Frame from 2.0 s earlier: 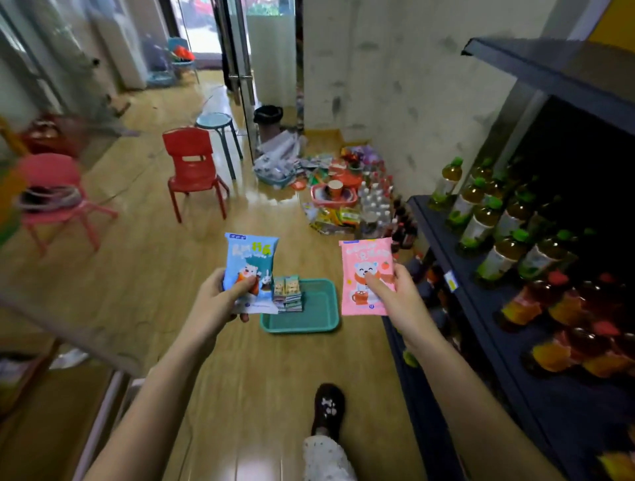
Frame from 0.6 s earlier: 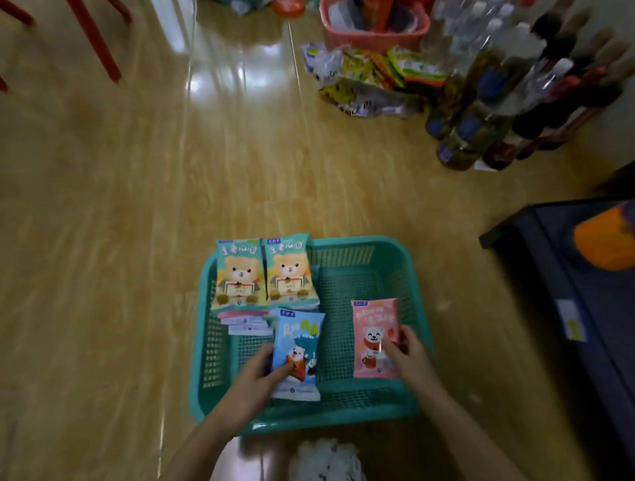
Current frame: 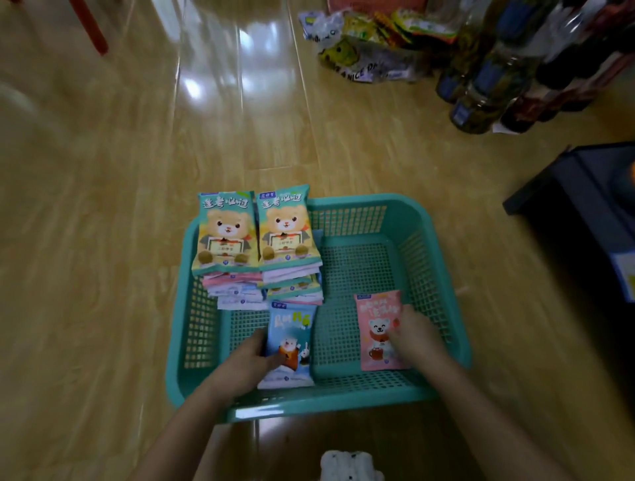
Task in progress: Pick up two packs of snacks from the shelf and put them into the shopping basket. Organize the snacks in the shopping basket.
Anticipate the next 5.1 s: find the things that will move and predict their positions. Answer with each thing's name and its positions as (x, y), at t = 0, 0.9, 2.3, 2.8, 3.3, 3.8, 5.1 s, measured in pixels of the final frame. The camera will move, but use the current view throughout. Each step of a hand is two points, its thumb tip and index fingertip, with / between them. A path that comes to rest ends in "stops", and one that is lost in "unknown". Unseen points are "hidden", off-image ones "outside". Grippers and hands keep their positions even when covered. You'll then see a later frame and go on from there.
blue snack pack: (289, 344) (251, 349) stops
green bear snack pack: (226, 232) (228, 231) (338, 260) (379, 261) (365, 263) stops
green bear snack pack: (286, 227) (284, 226) (371, 264) (355, 245) hidden hidden hidden
pink snack pack: hidden hidden (229, 234) (229, 234) (229, 234) (230, 232) (293, 341)
purple snack pack: hidden hidden (285, 231) (285, 231) (285, 231) (282, 232) (333, 344)
left hand: (285, 355)/(286, 341) (233, 217)/(188, 204) (323, 250)/(326, 258) (377, 253)/(365, 269) (370, 288)/(365, 285) (249, 236)/(206, 228) (275, 335)/(287, 330)
right hand: (392, 321)/(397, 318) (274, 222)/(310, 212) (387, 266)/(385, 267) (443, 243)/(432, 235) (394, 237)/(386, 231) (268, 239)/(309, 217) (344, 325)/(353, 331)

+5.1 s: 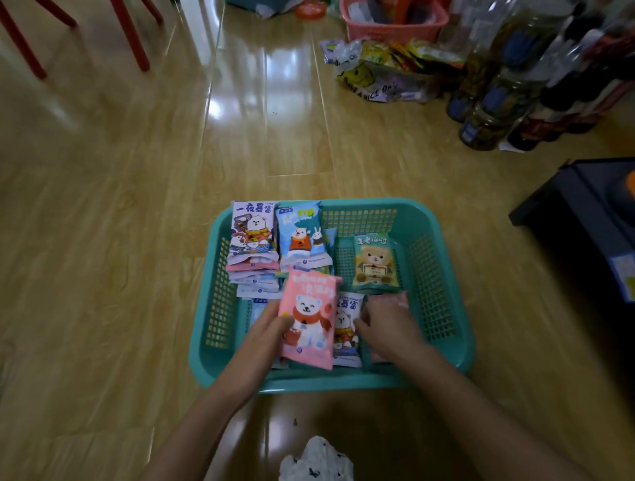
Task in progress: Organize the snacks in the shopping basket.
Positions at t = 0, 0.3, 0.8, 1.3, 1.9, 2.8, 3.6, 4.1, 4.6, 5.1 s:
pink snack pack: (309, 318) (371, 325) (389, 327) stops
purple snack pack: (344, 329) (332, 322) stops
purple snack pack: (253, 232) (253, 232) (253, 232) (254, 230) (246, 226) (249, 286) (347, 327) (342, 325) stops
blue snack pack: (303, 235) (303, 235) (303, 235) (298, 235) (303, 238) (256, 341) (259, 330) stops
pink snack pack: hidden hidden hidden hidden (253, 236) (253, 236) (253, 236) (253, 235) (255, 234) (280, 275)
green bear snack pack: hidden hidden hidden hidden hidden (300, 244) (300, 244) (298, 242) (300, 241) (379, 256)
left hand: (293, 314)/(303, 311) (362, 330)/(365, 329) (372, 296)/(353, 315) (258, 229)/(228, 227) (251, 230)/(246, 224) (243, 289)/(252, 274) (334, 316)/(315, 317) (274, 244)/(237, 230) (272, 243)/(247, 232) (296, 286)/(284, 273)
right hand: (355, 315)/(362, 323) (420, 270)/(422, 268) (395, 251)/(395, 252) (292, 233)/(322, 218) (309, 227)/(323, 236) (284, 329)/(306, 343) (382, 257)/(372, 261) (283, 249)/(319, 220) (297, 238)/(315, 235) (382, 254)/(392, 258)

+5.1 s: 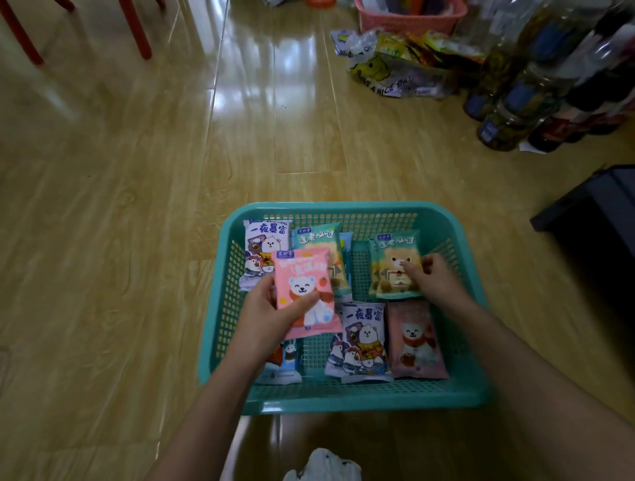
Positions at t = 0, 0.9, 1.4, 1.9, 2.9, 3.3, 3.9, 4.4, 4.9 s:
pink snack pack: (306, 293) (426, 339) (415, 338) stops
purple snack pack: (265, 252) (265, 252) (265, 252) (272, 252) (296, 290) (362, 339) stops
green bear snack pack: (322, 250) (322, 250) (322, 250) (317, 260) (402, 262) stops
blue snack pack: hidden hidden hidden hidden (272, 259) (272, 259) (272, 259) (277, 257) (256, 249)
left hand: (314, 298)/(301, 282) (425, 338)/(405, 327) (272, 254)/(253, 241) (287, 255)/(255, 248) (291, 286)/(303, 281) (363, 341)/(362, 337) (303, 274)/(289, 273) (291, 262)/(257, 249) (272, 254)/(257, 242)
right hand: (403, 261)/(411, 265) (436, 271)/(430, 258) (334, 263)/(343, 245) (307, 267)/(339, 246) (409, 259)/(438, 245) (388, 255)/(390, 252) (338, 257)/(355, 252) (313, 267)/(350, 248) (325, 253)/(336, 258)

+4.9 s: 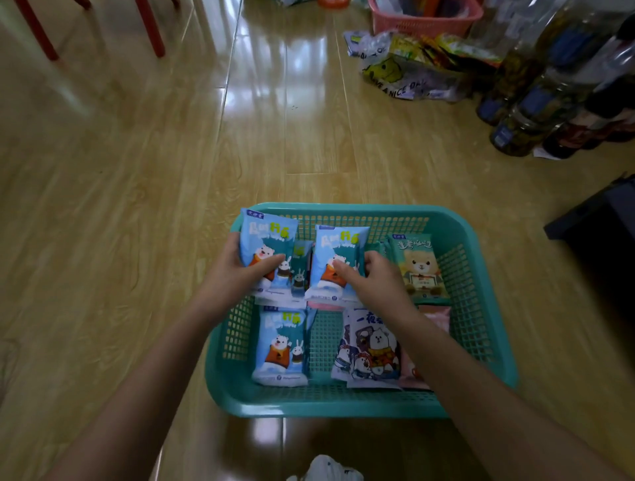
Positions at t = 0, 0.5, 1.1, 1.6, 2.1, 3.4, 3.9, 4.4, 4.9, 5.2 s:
blue snack pack: (266, 250) (230, 299) (284, 336) (284, 344) (284, 344) hidden hidden hidden hidden hidden
blue snack pack: (336, 265) (280, 343) hidden hidden hidden hidden hidden hidden hidden hidden
blue snack pack: (295, 273) (295, 273) (295, 273) (287, 268) (291, 260) (284, 341) (279, 344) stops
pink snack pack: hidden (330, 276) (330, 276) (331, 274) (331, 270) (458, 314) (434, 350) (434, 338) stops
green bear snack pack: hidden hidden hidden hidden hidden (337, 276) (337, 276) (336, 271) (332, 271) (341, 258)
left hand: (282, 256)/(267, 243) (239, 294)/(238, 275) (278, 328)/(265, 330) (297, 274)/(268, 261) (301, 265)/(272, 250) (278, 342)/(255, 338) (278, 310)/(272, 305) (295, 270)/(273, 266) (303, 274)/(268, 257) (300, 265)/(276, 252)
right hand: (335, 256)/(345, 261) (273, 338)/(295, 339) (328, 289)/(341, 301) (322, 273)/(356, 253) (324, 269)/(352, 255) (452, 296)/(452, 295) (429, 340)/(454, 354) (338, 270)/(357, 273) (318, 280)/(355, 262) (339, 255)/(354, 251)

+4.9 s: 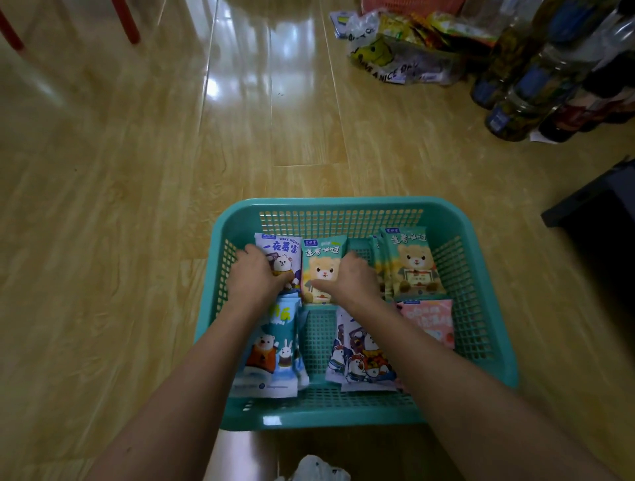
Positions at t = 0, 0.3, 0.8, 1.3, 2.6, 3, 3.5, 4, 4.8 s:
purple snack pack: (279, 263) (284, 258) (303, 275) (368, 341) (373, 345) (373, 345) (373, 345) (373, 345) hidden
green bear snack pack: (323, 269) (332, 255) (415, 261) stops
purple snack pack: hidden hidden (264, 250) (264, 250) (282, 263) (279, 254) (311, 297) (336, 330) (382, 350)
pink snack pack: hidden (337, 284) (337, 284) (337, 284) (323, 272) (324, 253) (439, 293) (435, 350) (435, 346)
left hand: (293, 273)/(255, 256) (289, 264)/(263, 251) (308, 278)/(298, 265) (378, 342)/(358, 324) (296, 281)/(274, 268) (289, 265)/(267, 254) (327, 305)/(315, 280) (351, 330)/(334, 307) (369, 296)/(322, 300)
right hand: (308, 278)/(348, 257) (330, 252)/(346, 247) (412, 256)/(423, 252) (416, 250)/(424, 246) (308, 287)/(340, 278) (319, 259)/(331, 253) (439, 289)/(439, 283) (440, 349)/(451, 361) (473, 309)/(501, 275)

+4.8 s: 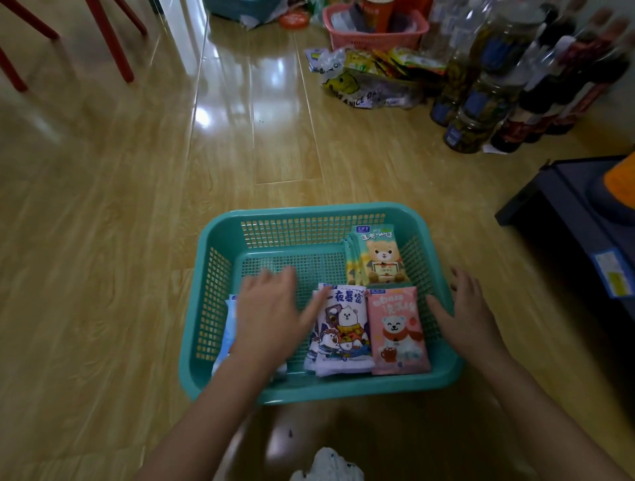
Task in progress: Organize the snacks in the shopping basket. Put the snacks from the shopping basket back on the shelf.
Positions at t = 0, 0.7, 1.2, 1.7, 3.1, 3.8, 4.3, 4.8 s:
blue snack pack: (232, 335) (245, 324) hidden hidden hidden hidden hidden hidden
left hand: (329, 282)/(293, 290) (211, 317)/(220, 304) unknown
right hand: (425, 294)/(448, 264) (436, 297)/(432, 274) unknown

